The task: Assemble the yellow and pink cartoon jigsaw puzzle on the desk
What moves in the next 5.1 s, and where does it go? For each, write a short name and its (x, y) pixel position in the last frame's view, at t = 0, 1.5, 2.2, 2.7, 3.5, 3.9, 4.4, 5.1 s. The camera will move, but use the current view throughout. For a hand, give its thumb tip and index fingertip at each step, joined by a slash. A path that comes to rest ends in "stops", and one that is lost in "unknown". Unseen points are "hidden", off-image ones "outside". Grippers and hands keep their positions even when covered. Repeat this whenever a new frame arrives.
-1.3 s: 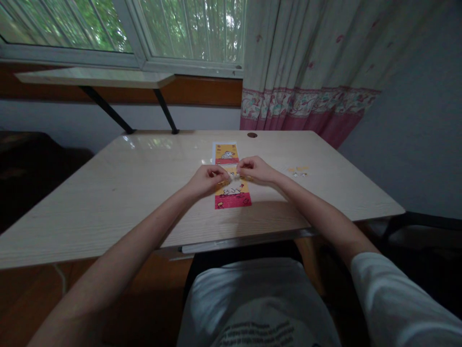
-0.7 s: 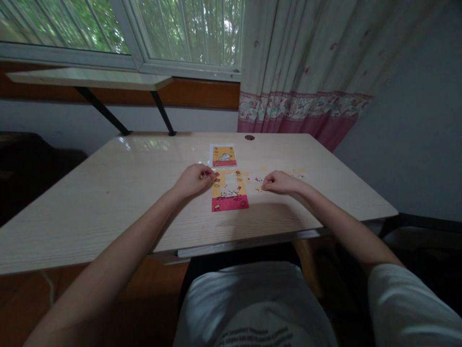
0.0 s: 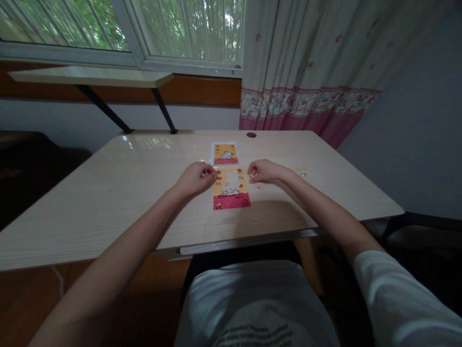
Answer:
small plain yellow jigsaw piece: (297, 169) (297, 169) (297, 169) (297, 169) (298, 166) (278, 155) (238, 174) (239, 175)
left hand: (214, 175)/(215, 176) (208, 168)/(209, 170) (210, 169)/(210, 170) (209, 168)/(210, 170) (211, 169)/(211, 171) (218, 171)/(220, 173) (234, 176)/(235, 179) (236, 178)/(235, 181)

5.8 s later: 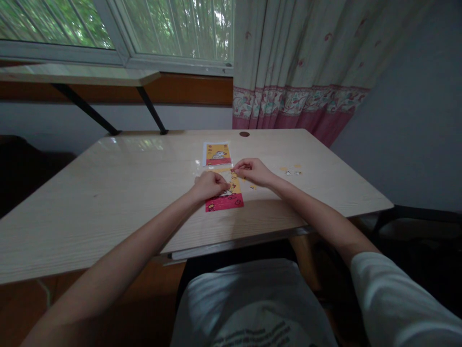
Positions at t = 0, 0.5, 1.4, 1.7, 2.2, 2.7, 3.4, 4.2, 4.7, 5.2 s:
small yellow jigsaw piece with dark marking: (252, 187) (252, 187) (252, 187) (252, 187) (252, 187) (253, 186) (242, 175) (231, 177) (230, 185) (230, 188)
small plain yellow jigsaw piece: (232, 171) (232, 171) (231, 176) (246, 166) (273, 169) hidden hidden (271, 169) stops
left hand: (230, 185)/(224, 190) (228, 186)/(222, 192) (226, 176)/(226, 180) (226, 173)/(226, 176) (212, 170)/(214, 171) (213, 169)/(214, 170) (219, 172)/(220, 174) (228, 175)/(228, 179) (223, 178)/(224, 181) (217, 175)/(217, 178)
right hand: (233, 173)/(234, 172) (233, 175)/(233, 173) (231, 180)/(232, 181) (247, 166)/(248, 168) (277, 170)/(279, 171) (255, 192)/(253, 188) (241, 180)/(241, 177) (231, 179)/(233, 178) (231, 185)/(231, 187) (233, 186)/(233, 188)

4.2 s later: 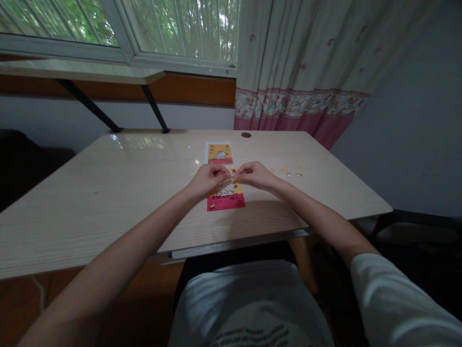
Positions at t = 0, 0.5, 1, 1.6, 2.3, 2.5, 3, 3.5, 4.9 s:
small yellow jigsaw piece with dark marking: (233, 177) (232, 185) (231, 187) (240, 178) (234, 189) (234, 189) (233, 176) (233, 175) (243, 177)
left hand: (230, 175)/(230, 179) (225, 178)/(225, 181) (218, 175)/(219, 178) (222, 178)/(221, 179) (232, 190)/(230, 185) (230, 190)/(230, 187) (232, 176)/(227, 175) (231, 176)/(229, 176) (227, 185)/(229, 187)
right hand: (232, 179)/(235, 178) (233, 185)/(232, 187) (234, 186)/(234, 188) (243, 178)/(240, 178) (238, 190)/(235, 188) (239, 190)/(235, 189) (234, 178)/(233, 179) (233, 172)/(233, 173) (244, 179)/(244, 182)

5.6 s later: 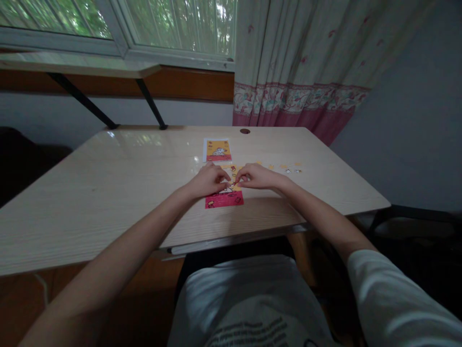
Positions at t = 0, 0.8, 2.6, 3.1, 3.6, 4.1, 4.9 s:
small yellow jigsaw piece with dark marking: (234, 184) (233, 178) (257, 183) stops
left hand: (227, 185)/(230, 182) (231, 176)/(229, 176) (213, 189)/(210, 161) stops
right hand: (239, 185)/(237, 185) (232, 179)/(234, 181) (261, 179)/(262, 182) (244, 189)/(231, 191) (246, 188)/(232, 191) (248, 188)/(234, 190) (282, 165)/(279, 166)

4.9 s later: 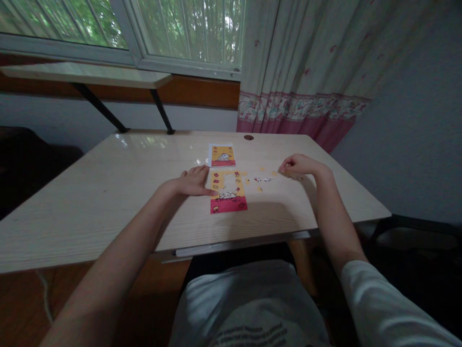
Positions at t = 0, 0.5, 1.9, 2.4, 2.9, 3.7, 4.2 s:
small plain yellow jigsaw piece: (272, 173) (272, 173) (273, 172) (273, 174) (242, 178) (232, 186) (238, 177)
right hand: (285, 172)/(281, 173) (290, 169)/(288, 171) (275, 175)/(272, 171) (275, 177)/(272, 175) (243, 180)/(241, 180) (233, 187)/(230, 189) (240, 176)/(237, 177)

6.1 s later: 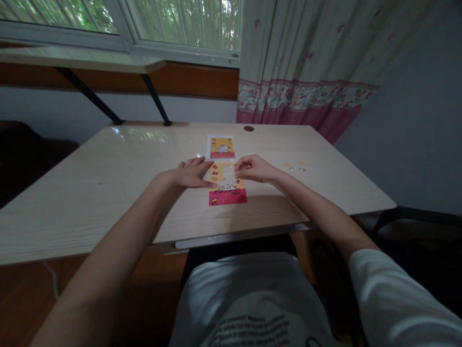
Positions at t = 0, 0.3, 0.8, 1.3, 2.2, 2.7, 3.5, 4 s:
small plain yellow jigsaw piece: (235, 169) (234, 168) (279, 146) (272, 160) hidden hidden (275, 164) (275, 164)
right hand: (235, 175)/(236, 172) (235, 173)/(234, 171) (279, 146)/(276, 146) (274, 162)/(271, 162) (247, 177)/(246, 172) (245, 172)/(244, 171) (232, 179)/(229, 181) (233, 179)/(229, 181)

